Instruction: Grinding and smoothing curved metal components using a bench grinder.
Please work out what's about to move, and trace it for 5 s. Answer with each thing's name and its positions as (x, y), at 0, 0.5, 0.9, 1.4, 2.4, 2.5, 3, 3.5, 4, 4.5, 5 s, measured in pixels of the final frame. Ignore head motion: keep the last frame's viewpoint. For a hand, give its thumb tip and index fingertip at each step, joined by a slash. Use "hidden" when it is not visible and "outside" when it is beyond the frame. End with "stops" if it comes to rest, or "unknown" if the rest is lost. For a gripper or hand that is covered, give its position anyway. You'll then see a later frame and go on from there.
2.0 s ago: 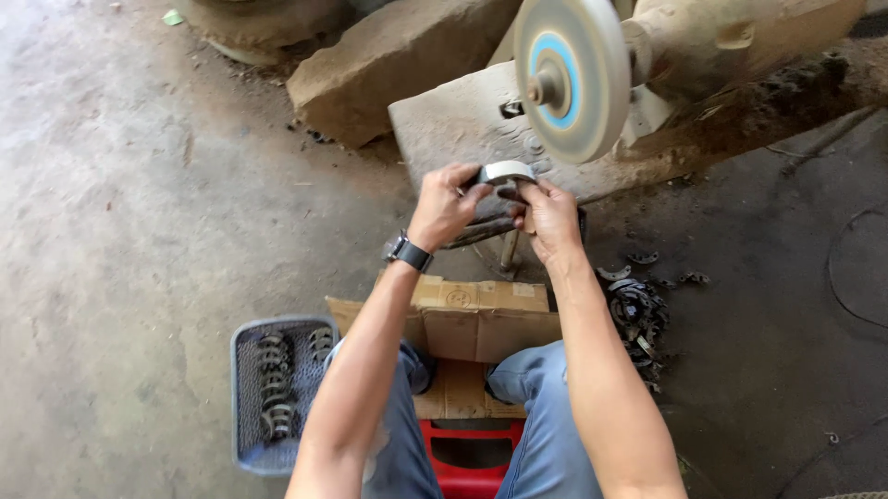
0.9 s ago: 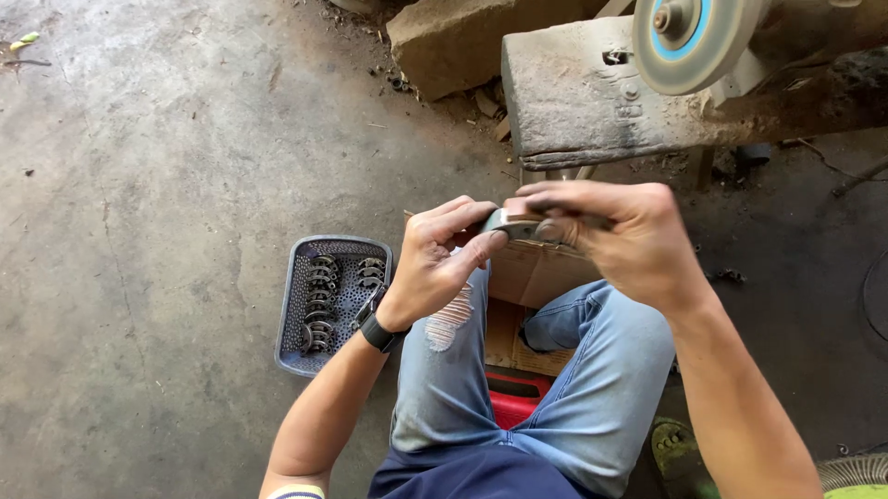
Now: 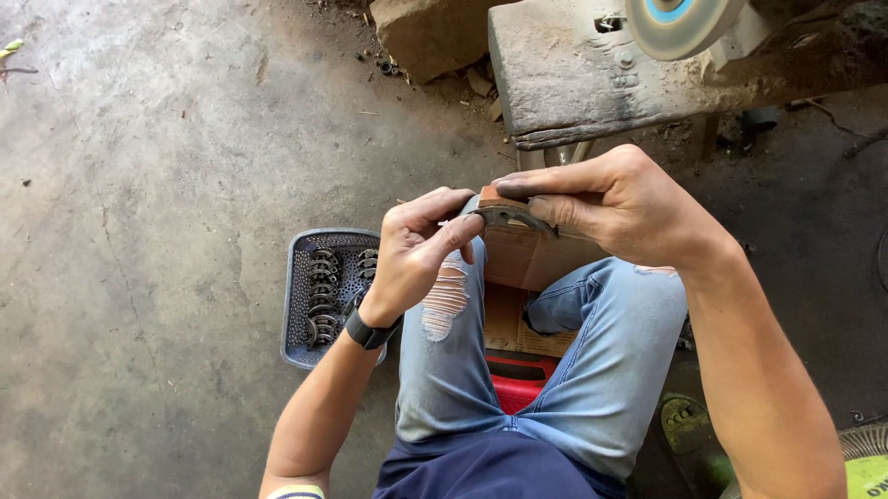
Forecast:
curved metal brake shoe with bright ground face: (508, 216) (512, 216) (510, 219) (506, 242) (573, 118) (574, 119) (572, 115) stops
orange-brown brake lining strip: (505, 198) (510, 199) (510, 202) (638, 173) hidden hidden hidden hidden hidden hidden hidden
left hand: (475, 221)/(484, 205) (478, 222)/(487, 205) (477, 226)/(486, 209) (477, 247)/(489, 217) (556, 134)/(556, 117) (556, 136)/(555, 122) (557, 131)/(555, 118) stops
right hand: (532, 212)/(501, 182) (537, 217)/(508, 183) (537, 215)/(508, 189) (647, 170)/(641, 119) (578, 127)/(571, 132) (578, 124)/(570, 130) (580, 121)/(574, 126) (581, 116)/(577, 119) stops

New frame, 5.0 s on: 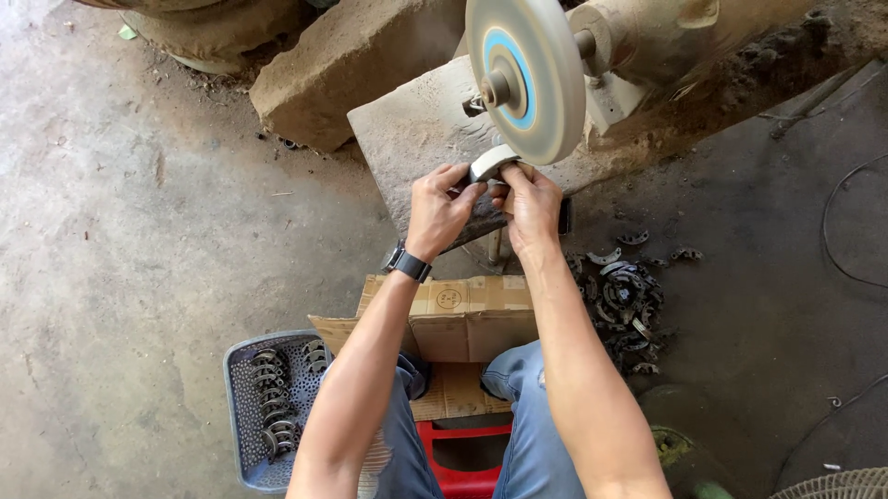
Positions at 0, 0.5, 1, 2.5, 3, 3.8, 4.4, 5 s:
curved metal brake shoe with bright ground face: (494, 161) (507, 178) (529, 168) (518, 170) (508, 168) (526, 159) (533, 172) (524, 162)
orange-brown brake lining strip: hidden (523, 217) (551, 203) (543, 206) (532, 206) (552, 202) hidden hidden
left hand: (480, 186)/(474, 169) (487, 201)/(483, 180) (524, 178)/(519, 174) (509, 188)/(508, 176) (491, 193)/(483, 170) (519, 170)/(514, 156) (517, 174)/(514, 189) (516, 178)/(515, 188)
right hand: (508, 161)/(502, 161) (524, 180)/(520, 177) (562, 168)/(557, 162) (545, 167)/(541, 165) (531, 167)/(526, 169) (558, 164)/(552, 159) (555, 182)/(549, 187) (552, 161)/(547, 163)

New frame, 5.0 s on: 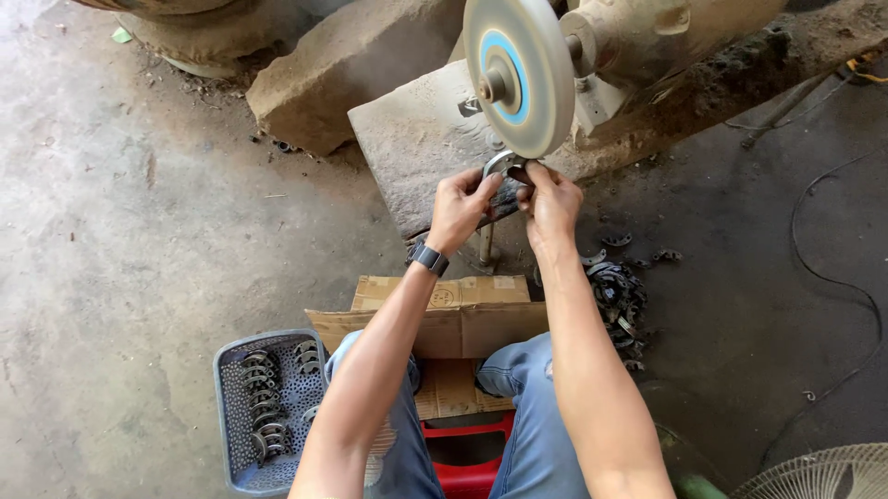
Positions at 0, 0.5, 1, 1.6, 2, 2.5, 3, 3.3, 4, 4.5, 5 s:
curved metal brake shoe with bright ground face: (505, 162) (489, 167) (520, 165) (490, 161) (411, 204) (351, 375) (364, 422) (377, 417) (392, 412) stops
orange-brown brake lining strip: hidden (514, 202) hidden hidden hidden (450, 294) (377, 422) stops
left hand: (498, 176)/(498, 187) (478, 192)/(468, 181) (496, 179)/(493, 155) (472, 182)/(463, 161) (399, 237)/(392, 223) (337, 402)/(314, 376) (371, 432)/(367, 400) (378, 422)/(385, 388) (371, 417)/(387, 388) (367, 407)/(382, 382) (367, 402)/(383, 374)
right hand: (531, 161)/(527, 163) (510, 164)/(510, 173) (538, 169)/(533, 168) (511, 158)/(507, 157) (445, 202)/(439, 205) (457, 325)/(444, 288) (401, 434)/(366, 413) (399, 431)/(368, 404) (399, 424)/(369, 405) (389, 423)/(356, 404) (398, 428)/(362, 409)

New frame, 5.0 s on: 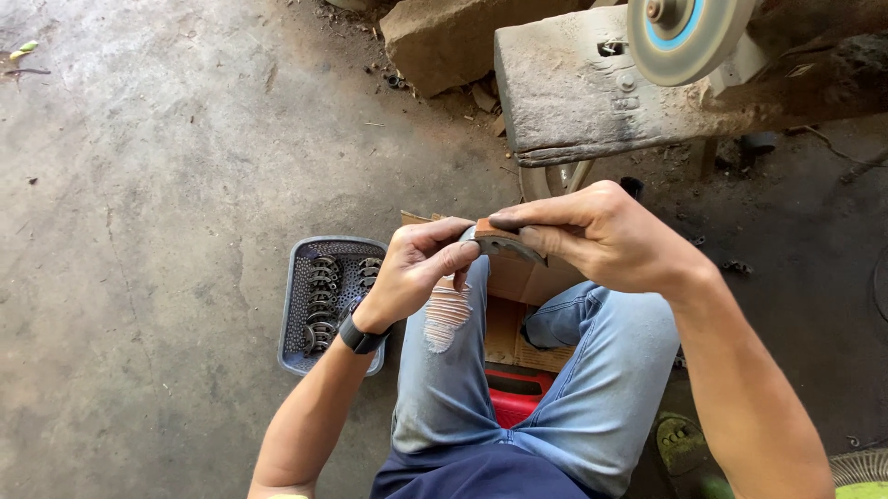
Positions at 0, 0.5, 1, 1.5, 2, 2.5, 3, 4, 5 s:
curved metal brake shoe with bright ground face: (502, 244) (486, 282) (459, 290) (504, 283) (506, 289) (491, 293) (483, 293) (488, 293) (305, 297)
orange-brown brake lining strip: (501, 230) (495, 272) (462, 279) (502, 273) (501, 278) (500, 287) (546, 270) (526, 268) (362, 257)
left hand: (472, 248)/(486, 236) (449, 260)/(494, 254) (436, 254)/(472, 254) (471, 295)/(483, 273) (477, 305)/(473, 275) (484, 317)/(467, 273) (460, 317)/(447, 283) (499, 348)/(503, 315) (377, 333)/(370, 337)
right hand: (519, 243)/(493, 220) (498, 272)/(479, 246) (457, 267)/(447, 241) (516, 269)/(487, 261) (520, 279)/(493, 264) (530, 316)/(499, 290) (555, 279)/(551, 262) (504, 272)/(496, 260) (352, 266)/(347, 256)

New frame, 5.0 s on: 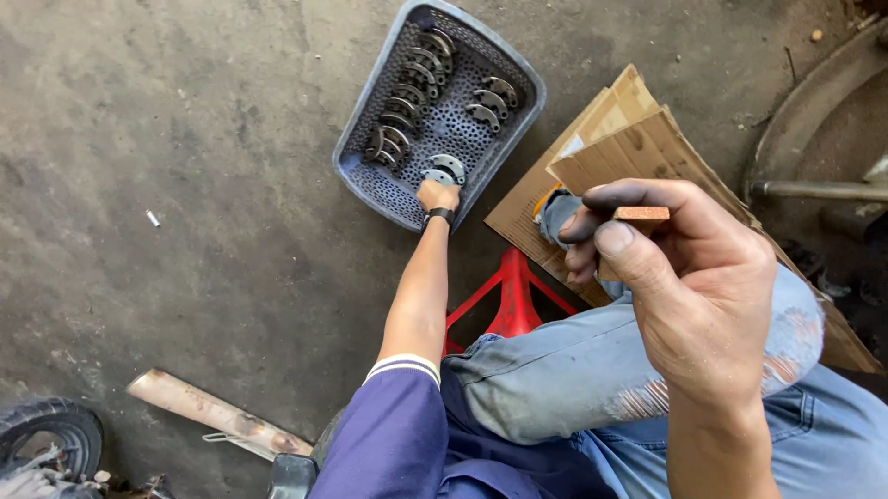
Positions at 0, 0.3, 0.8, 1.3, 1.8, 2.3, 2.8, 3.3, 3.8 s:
curved metal brake shoe with bright ground face: (440, 176) (670, 402) stops
orange-brown brake lining strip: (640, 218) (696, 246) outside hidden hidden hidden hidden hidden outside
left hand: (453, 186)/(443, 187) (449, 179)/(442, 174) (815, 240)/(871, 203) outside outside outside outside outside outside
right hand: (608, 225)/(600, 192) (680, 226)/(673, 184) outside outside (830, 258)/(831, 254) outside outside outside outside

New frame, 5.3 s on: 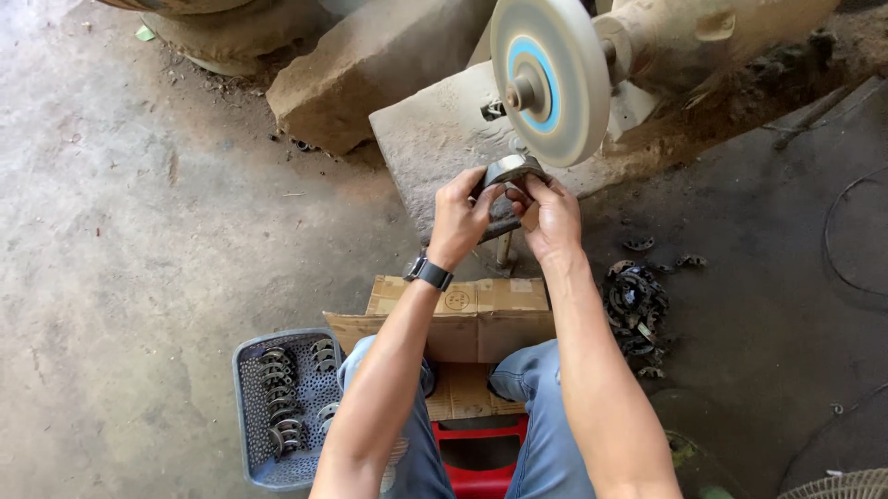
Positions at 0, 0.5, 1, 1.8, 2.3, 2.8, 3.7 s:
left hand: (495, 186)/(490, 168) (519, 187)/(510, 184) (517, 190)/(513, 178) (504, 192)/(500, 175) (509, 194)/(501, 183) (502, 188)/(497, 179) (500, 190)/(493, 172)
right hand: (531, 175)/(524, 168) (550, 168)/(544, 160) (548, 170)/(541, 163) (531, 171)/(527, 165) (540, 170)/(534, 165) (531, 166)/(527, 161) (530, 167)/(524, 164)

